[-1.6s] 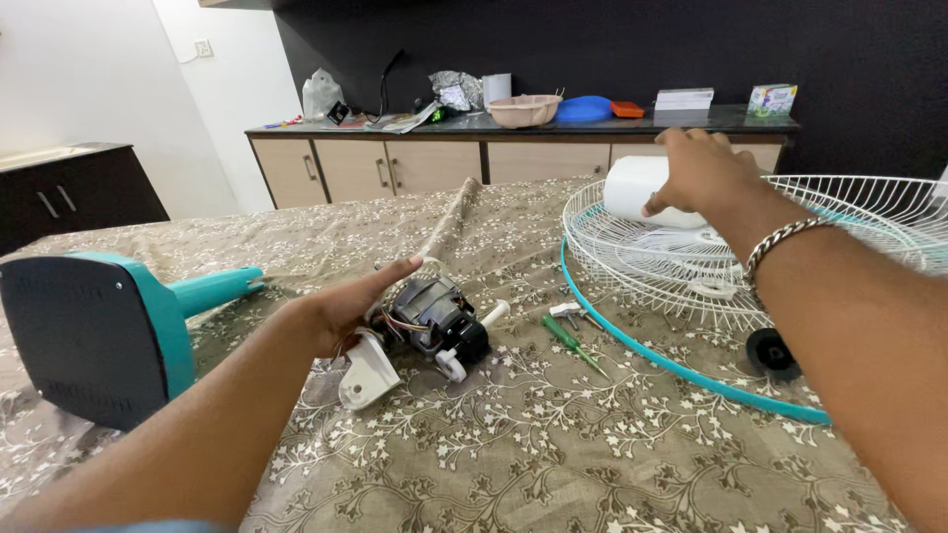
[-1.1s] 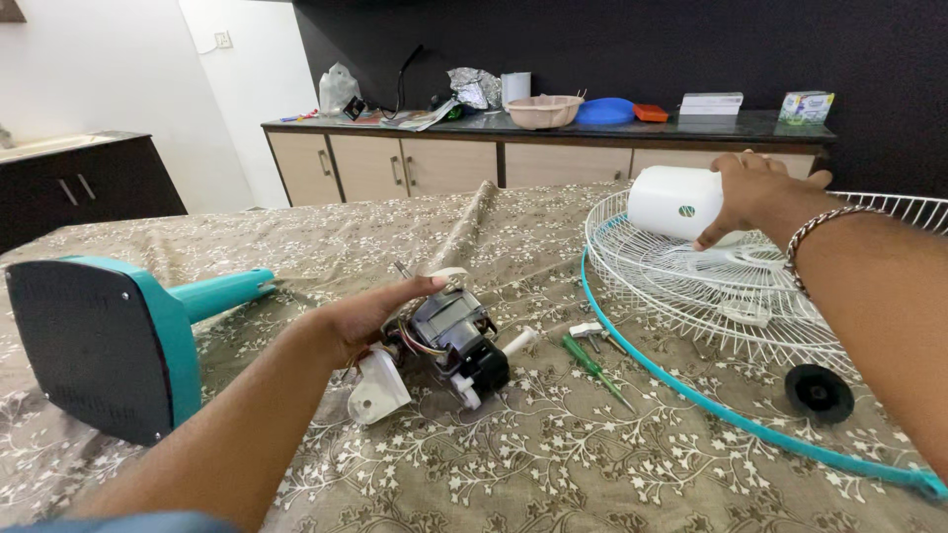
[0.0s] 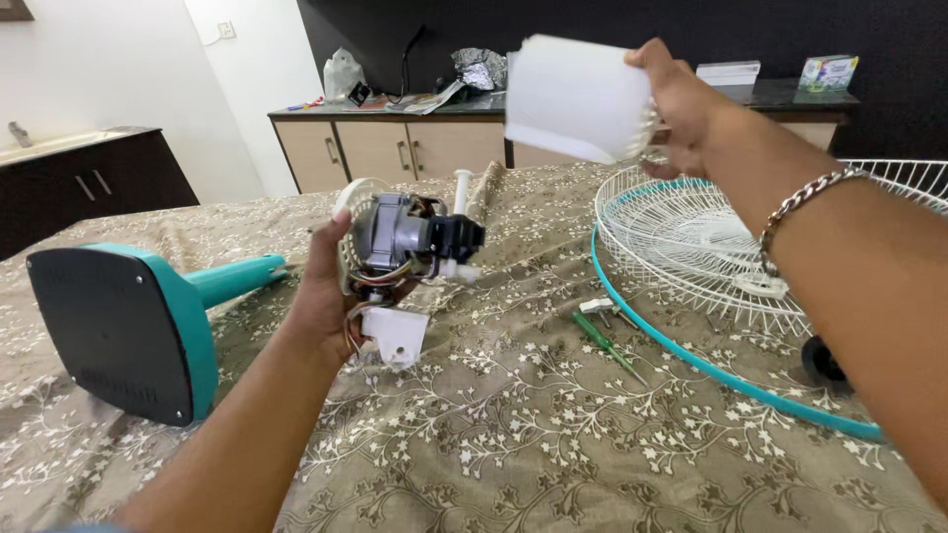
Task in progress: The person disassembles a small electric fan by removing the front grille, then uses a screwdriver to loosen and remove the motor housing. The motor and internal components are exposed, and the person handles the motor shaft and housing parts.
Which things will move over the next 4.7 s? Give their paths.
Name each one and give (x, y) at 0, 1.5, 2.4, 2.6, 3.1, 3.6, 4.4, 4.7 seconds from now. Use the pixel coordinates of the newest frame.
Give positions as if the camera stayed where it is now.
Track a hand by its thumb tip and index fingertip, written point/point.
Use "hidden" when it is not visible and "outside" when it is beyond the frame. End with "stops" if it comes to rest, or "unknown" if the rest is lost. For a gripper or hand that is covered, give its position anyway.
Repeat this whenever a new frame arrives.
white plastic motor cover: (578, 99) (515, 315) (665, 169) (708, 132) (741, 268) stops
fan motor with white bracket: (400, 241) (400, 291) (399, 295) (405, 297) (417, 296) (447, 304) (453, 306) (493, 281)
left hand: (338, 211)/(392, 220) (366, 261)/(419, 285) (347, 266)/(412, 287) (356, 265)/(412, 291) (374, 267)/(430, 295) (431, 295)/(418, 247) (371, 261)/(369, 258) (250, 309)/(122, 243)
right hand: (623, 61)/(621, 101) (574, 233)/(543, 286) (707, 80)/(643, 124) (720, 73)/(755, 75) (618, 194)/(671, 124) (460, 310)/(533, 252) (467, 355)/(486, 271) (482, 326)/(526, 248)

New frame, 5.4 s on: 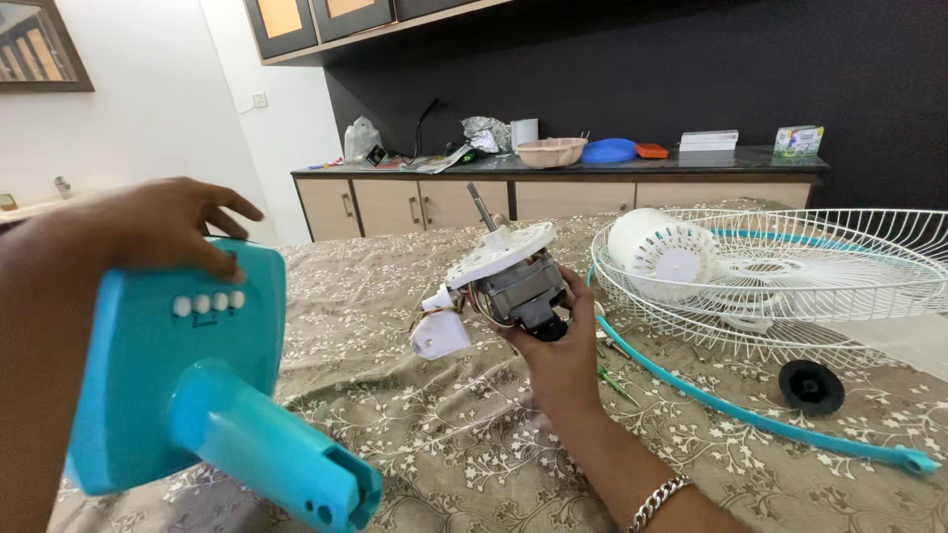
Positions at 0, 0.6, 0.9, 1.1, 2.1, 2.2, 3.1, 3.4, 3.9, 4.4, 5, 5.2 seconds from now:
fan motor with white bracket: (512, 287) (537, 279) (575, 278) (582, 280) (537, 291) (536, 289) (535, 292) (541, 291) (550, 297) (541, 303) (547, 302) (546, 297)
teal fan base with stem: (204, 385) (312, 360) (312, 360) (312, 360) (276, 315) (279, 313) (288, 320) (282, 326) (277, 338) (286, 331) (293, 330) (306, 319)
left hand: (234, 278)/(248, 209) (373, 242)/(375, 230) (370, 331)/(363, 304) (376, 297)/(371, 279) (371, 298)/(387, 301) (371, 302)/(390, 303) (375, 318)/(401, 304) (368, 316)/(394, 304) (383, 329)/(400, 319) (387, 330)/(413, 314) (395, 316)/(413, 314) (402, 308)/(420, 316)
right hand: (497, 328)/(550, 270) (512, 313)/(571, 272) (542, 302)/(600, 282) (549, 303)/(613, 293) (513, 324)/(570, 289) (514, 325)/(568, 288) (517, 325)/(574, 289) (522, 321)/(579, 289) (530, 313)/(588, 290) (526, 324)/(581, 294) (526, 318)/(588, 291) (522, 318)/(584, 282)

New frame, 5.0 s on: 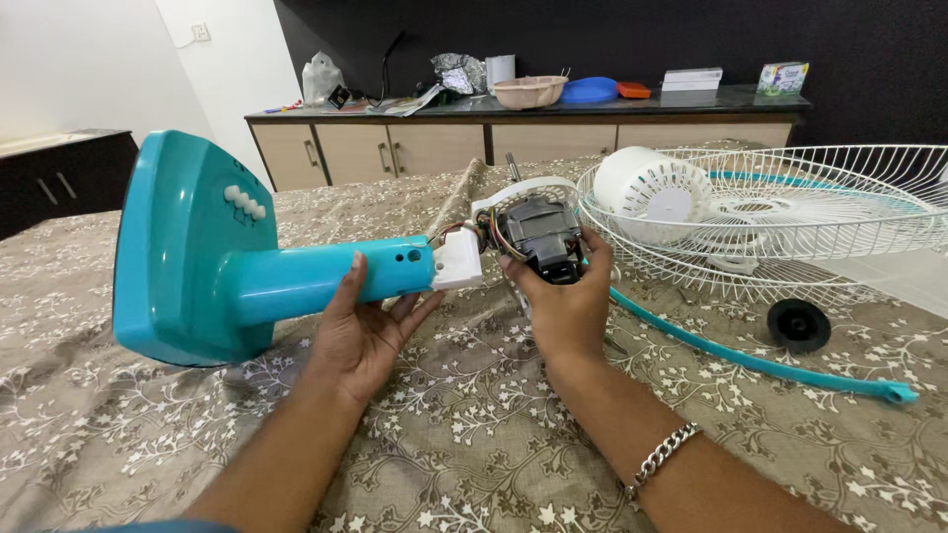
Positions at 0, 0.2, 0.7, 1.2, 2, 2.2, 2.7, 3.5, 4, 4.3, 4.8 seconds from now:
fan motor with white bracket: (533, 232) (530, 224) (526, 230) (511, 254) (495, 268) stops
teal fan base with stem: (231, 272) (247, 260) (229, 270) (233, 270) (229, 275) (221, 274) (246, 262) stops
small metal bolt: hidden hidden hidden hidden hidden hidden hidden hidden (405, 296) (424, 295) (428, 301)
left hand: (361, 258)/(383, 258) (368, 250)/(391, 259) (397, 258)/(403, 258) (391, 284)/(396, 277) (373, 282)/(385, 286) (373, 283)/(388, 285) (382, 281)/(378, 287) (424, 328)/(424, 349) (418, 294)/(429, 289) (411, 303)/(422, 295) (420, 310)/(424, 300)
right hand: (507, 259)/(574, 228) (503, 258)/(571, 218) (499, 262)/(566, 228) (486, 272)/(546, 251) (526, 281)/(544, 287) (589, 270)/(597, 271) (602, 293)/(598, 278) (592, 272)/(604, 265) (421, 292)/(413, 293) (436, 304)/(431, 296) (444, 312)/(447, 303)

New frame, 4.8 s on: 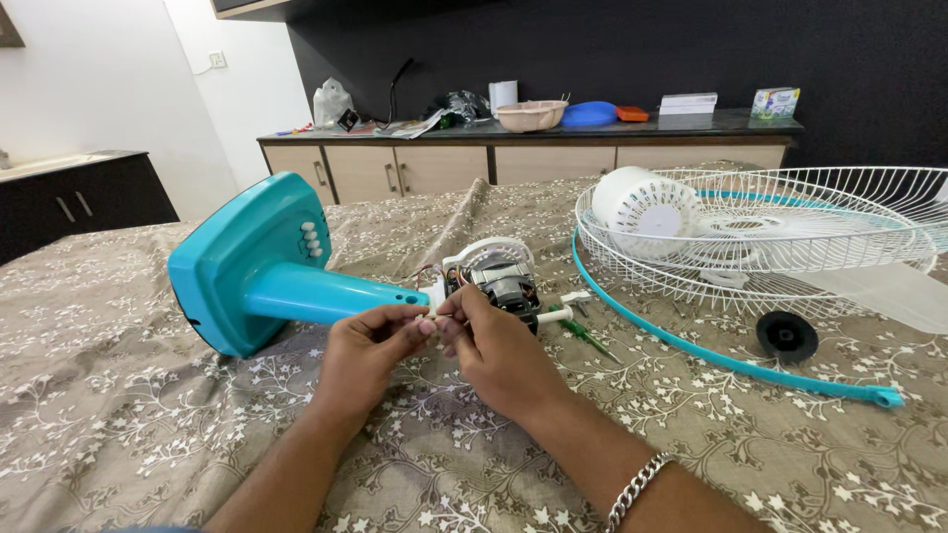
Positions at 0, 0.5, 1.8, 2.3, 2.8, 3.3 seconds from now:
small metal bolt: (431, 315) (432, 320) (438, 307) (435, 310) (440, 294) (434, 293)
left hand: (424, 324)/(428, 315) (429, 321)/(434, 313) (435, 319)/(437, 296) (420, 317)/(407, 278) (432, 308)/(421, 274) (416, 305)/(421, 278)
right hand: (446, 325)/(449, 317) (446, 316)/(450, 319) (451, 301)/(452, 308) (444, 306)/(448, 321) (454, 292)/(454, 316) (450, 295)/(454, 314)

